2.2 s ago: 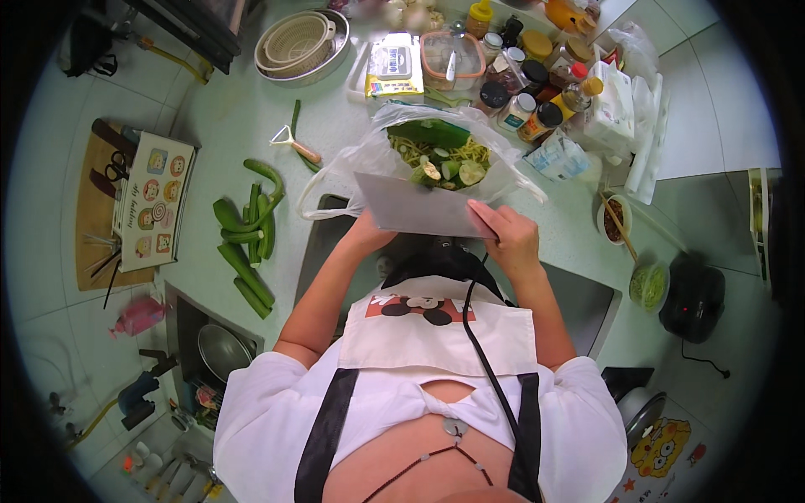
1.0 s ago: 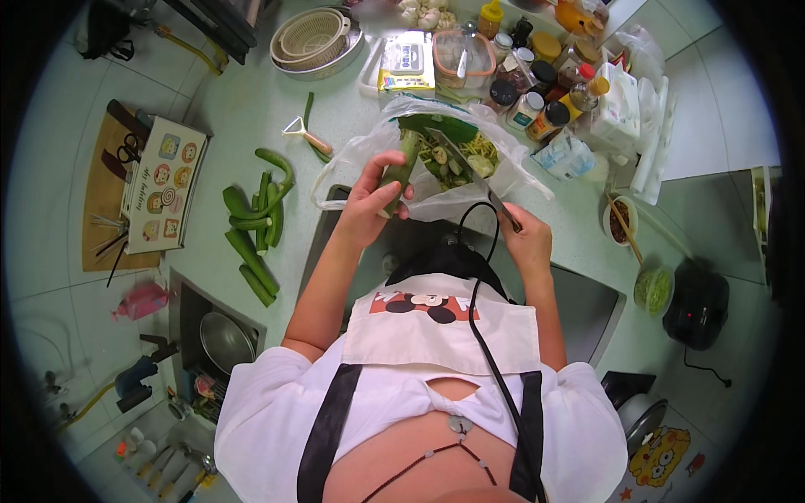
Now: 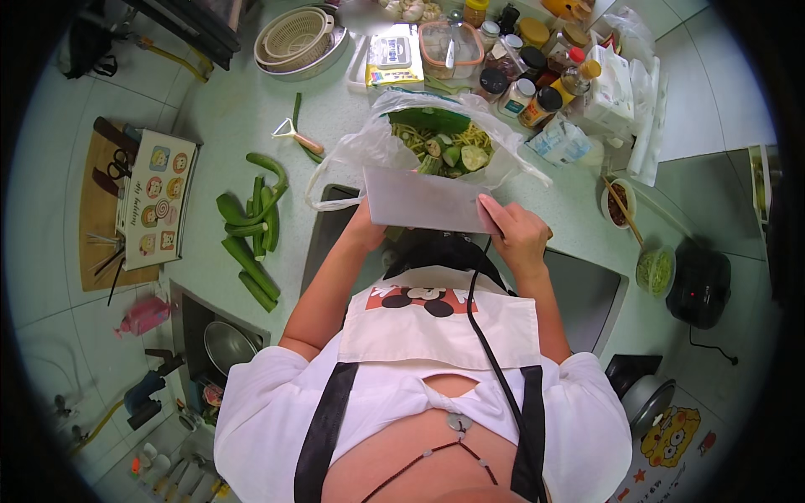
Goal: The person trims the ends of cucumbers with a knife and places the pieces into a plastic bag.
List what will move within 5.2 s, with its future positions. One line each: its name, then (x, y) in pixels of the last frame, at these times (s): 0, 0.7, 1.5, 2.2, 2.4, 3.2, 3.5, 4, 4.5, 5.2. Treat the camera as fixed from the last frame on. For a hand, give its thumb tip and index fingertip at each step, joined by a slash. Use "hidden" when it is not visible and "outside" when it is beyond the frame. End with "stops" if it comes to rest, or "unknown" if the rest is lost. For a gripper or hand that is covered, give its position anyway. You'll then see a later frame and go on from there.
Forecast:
cleaver with wooden handle: (438, 204) (463, 169) (355, 184) (281, 206) (291, 193) (473, 150) (451, 138) (307, 147) (258, 134) (251, 130)
short straight cucumber piece: (428, 167) (426, 195) (296, 239) (237, 272) (238, 273) stops
left hand: (406, 188)/(411, 174) (428, 207)/(435, 182) (310, 236)/(290, 220) (271, 266)/(241, 259) (260, 256)/(245, 249) (328, 164)/(327, 153) (323, 164)/(317, 153) (277, 229)/(278, 223) (248, 262)/(246, 257) (247, 267)/(244, 262)
right hand: (488, 210)/(486, 200) (506, 201)/(504, 190) (415, 205)/(412, 192) (333, 224)/(337, 217) (346, 214)/(347, 205) (502, 204)/(508, 195) (486, 194)/(492, 181) (386, 175)/(366, 143) (305, 137)/(289, 124) (283, 114)/(271, 114)

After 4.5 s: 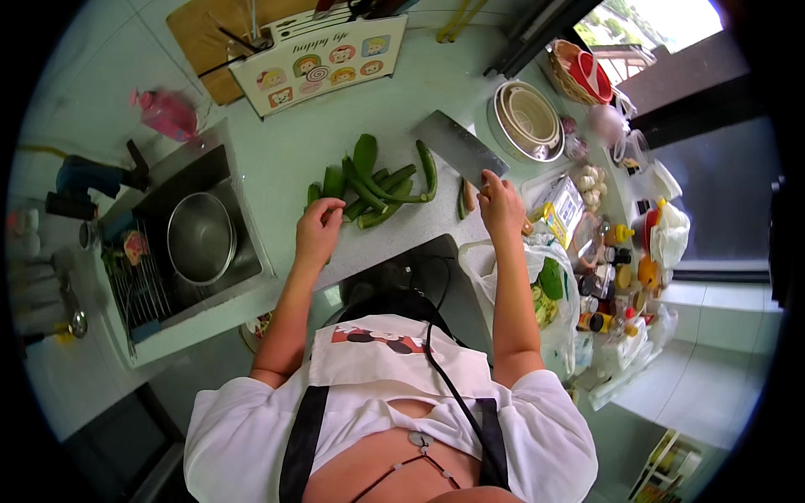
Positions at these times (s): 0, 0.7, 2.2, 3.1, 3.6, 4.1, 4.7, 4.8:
cleaver with wooden handle: (468, 153) (433, 122) stops
Y-shaped peeler with wooden handle: (468, 192) (468, 192) (498, 162) (552, 303) (581, 255) (557, 291) (563, 295) (562, 302)
long curved cucumber: (430, 174) (430, 174) (422, 162) (504, 207) (521, 265) (560, 238) (543, 273) (540, 273)
left hand: (339, 212)/(340, 206) (333, 214)/(334, 207) (436, 183)/(430, 167) (498, 222)/(502, 207) (523, 270)/(526, 260) (558, 245)/(559, 240) (556, 254)/(559, 263) (552, 255)/(554, 265)
right hand: (482, 195)/(485, 174) (461, 143)/(454, 131) (496, 185)/(503, 183) (552, 318)/(543, 313) (579, 270)/(576, 266) (560, 306)/(558, 302) (569, 309)/(568, 303) (566, 318)/(567, 314)

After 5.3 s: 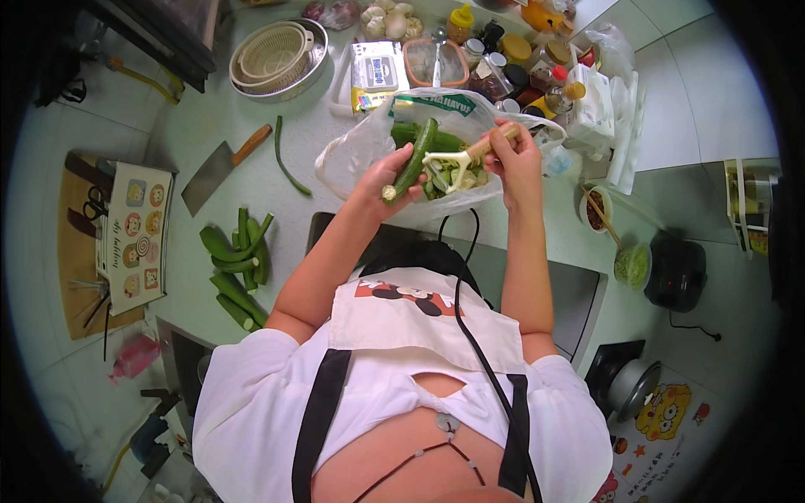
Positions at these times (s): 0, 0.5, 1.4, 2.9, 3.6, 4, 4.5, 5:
Y-shaped peeler with wooden handle: (469, 155) (453, 146) (448, 136) (469, 127) (451, 148) (469, 129) (480, 136) (479, 151)
long curved cucumber: (413, 166) (405, 185) (403, 188) (398, 195) (408, 185) (406, 180) (415, 167) (413, 125)
left hand: (406, 142)/(420, 152) (404, 153)/(422, 157) (400, 158)/(417, 164) (400, 168)/(410, 165) (411, 148)/(428, 150) (402, 153)/(418, 154) (404, 143)/(411, 137) (407, 134)/(388, 110)
right hand: (492, 132)/(495, 124) (467, 122)/(476, 117) (466, 109)/(471, 104) (482, 106)/(489, 102) (473, 119)/(474, 112) (489, 108)/(491, 104) (493, 119)/(502, 112) (481, 144)/(486, 133)

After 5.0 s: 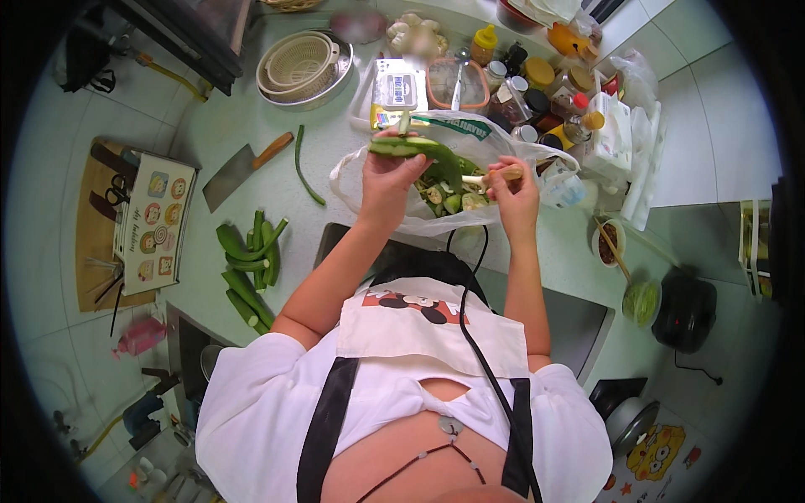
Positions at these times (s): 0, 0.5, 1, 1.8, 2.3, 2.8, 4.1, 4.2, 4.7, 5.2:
Y-shaped peeler with wooden handle: (491, 179) (484, 181) (508, 181) (510, 171) (485, 166) (504, 161) (481, 156) (484, 156) (490, 157) (497, 160)
long curved cucumber: (425, 150) (432, 160) (459, 171) (469, 189) (451, 161) (412, 181) (426, 197) (424, 197) (419, 201) (411, 188)
left hand: (419, 158)/(402, 133) (417, 158)/(416, 144) (412, 154)/(411, 144) (428, 183)/(437, 185) (440, 160)/(449, 159) (415, 140)/(429, 154) (435, 177)/(443, 162) (433, 176)/(442, 162) (423, 177)/(434, 165) (403, 158)/(420, 149)
right hand: (493, 172)/(500, 161) (462, 181)/(471, 172) (486, 179)/(496, 171) (499, 174)/(505, 164) (475, 167)/(478, 154) (528, 163)/(524, 157) (508, 138)/(501, 144) (509, 139)/(502, 144) (512, 143)/(508, 152) (512, 152)/(511, 152)

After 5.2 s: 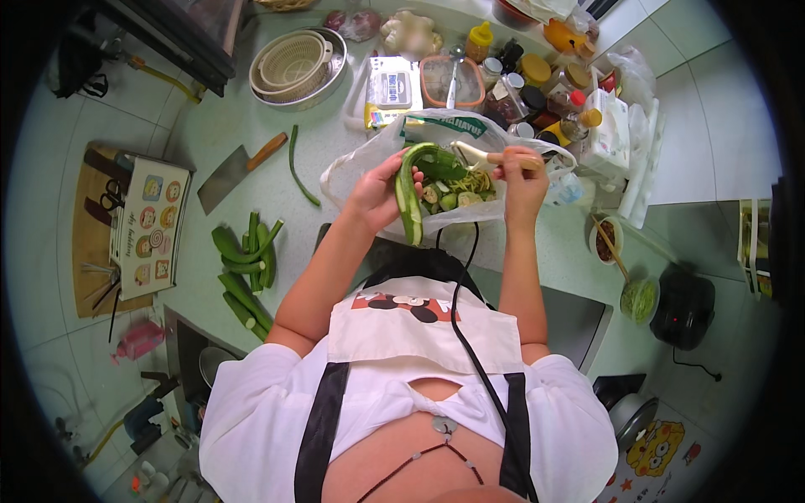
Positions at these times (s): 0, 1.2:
Y-shaped peeler with wooden handle: (493, 158) (479, 149)
left hand: (398, 158)/(415, 148) (415, 164)/(428, 153)
right hand: (508, 150)/(507, 150) (503, 134)/(498, 138)

